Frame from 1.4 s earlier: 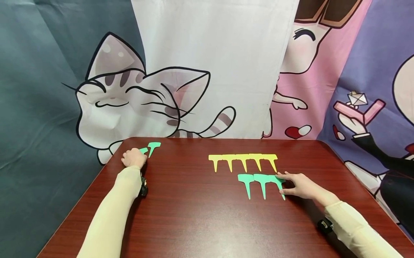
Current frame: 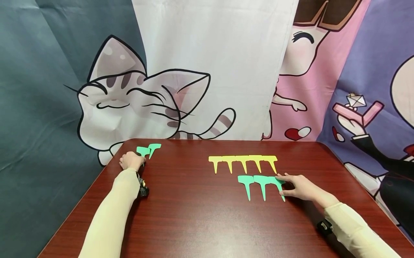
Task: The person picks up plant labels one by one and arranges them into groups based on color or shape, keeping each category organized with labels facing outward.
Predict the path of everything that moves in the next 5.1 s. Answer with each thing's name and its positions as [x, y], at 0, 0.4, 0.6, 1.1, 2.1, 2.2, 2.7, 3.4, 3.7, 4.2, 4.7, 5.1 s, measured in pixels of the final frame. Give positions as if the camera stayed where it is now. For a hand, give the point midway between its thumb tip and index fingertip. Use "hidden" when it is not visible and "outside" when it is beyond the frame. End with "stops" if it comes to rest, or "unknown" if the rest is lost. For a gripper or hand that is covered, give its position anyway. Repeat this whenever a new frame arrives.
green T-shaped plant label: [143, 153] [144, 152] [146, 153] [152, 152] [169, 154] [171, 154] [183, 158] [198, 165] [206, 167] [218, 172] [225, 178] [226, 178]
left hand: [137, 159] [137, 158] [139, 159] [147, 162] [166, 165] [168, 165] [180, 170] [194, 177] [201, 179] [212, 184] [219, 188] [221, 190]

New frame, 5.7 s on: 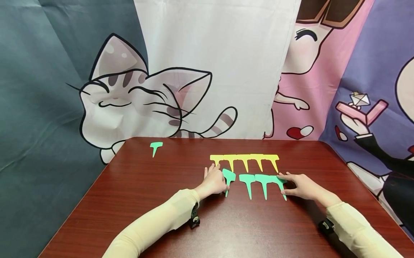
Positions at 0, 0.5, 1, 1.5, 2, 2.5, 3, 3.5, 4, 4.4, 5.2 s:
left hand: [226, 191] [228, 192] [230, 192] [220, 178] [204, 164] [182, 156] [167, 151] [156, 149] [152, 151] [151, 150] [152, 154]

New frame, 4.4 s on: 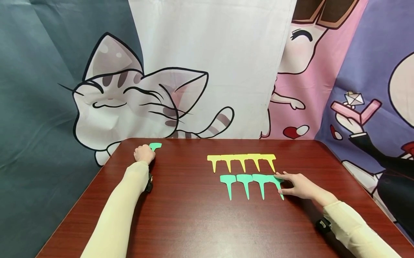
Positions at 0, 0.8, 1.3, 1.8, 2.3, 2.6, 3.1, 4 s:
green T-shaped plant label: [154, 148] [156, 148] [157, 147] [158, 147] [163, 150] [164, 150] [171, 153] [184, 165]
left hand: [147, 152] [149, 155] [151, 154] [153, 152] [157, 156] [157, 158] [163, 161] [176, 174]

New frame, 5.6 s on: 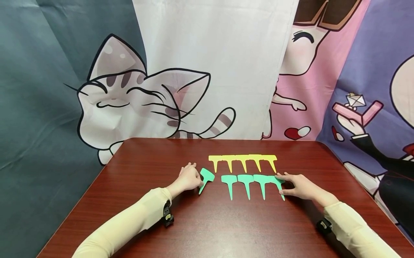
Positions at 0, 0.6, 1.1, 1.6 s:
left hand: [198, 187] [206, 190] [208, 190] unknown

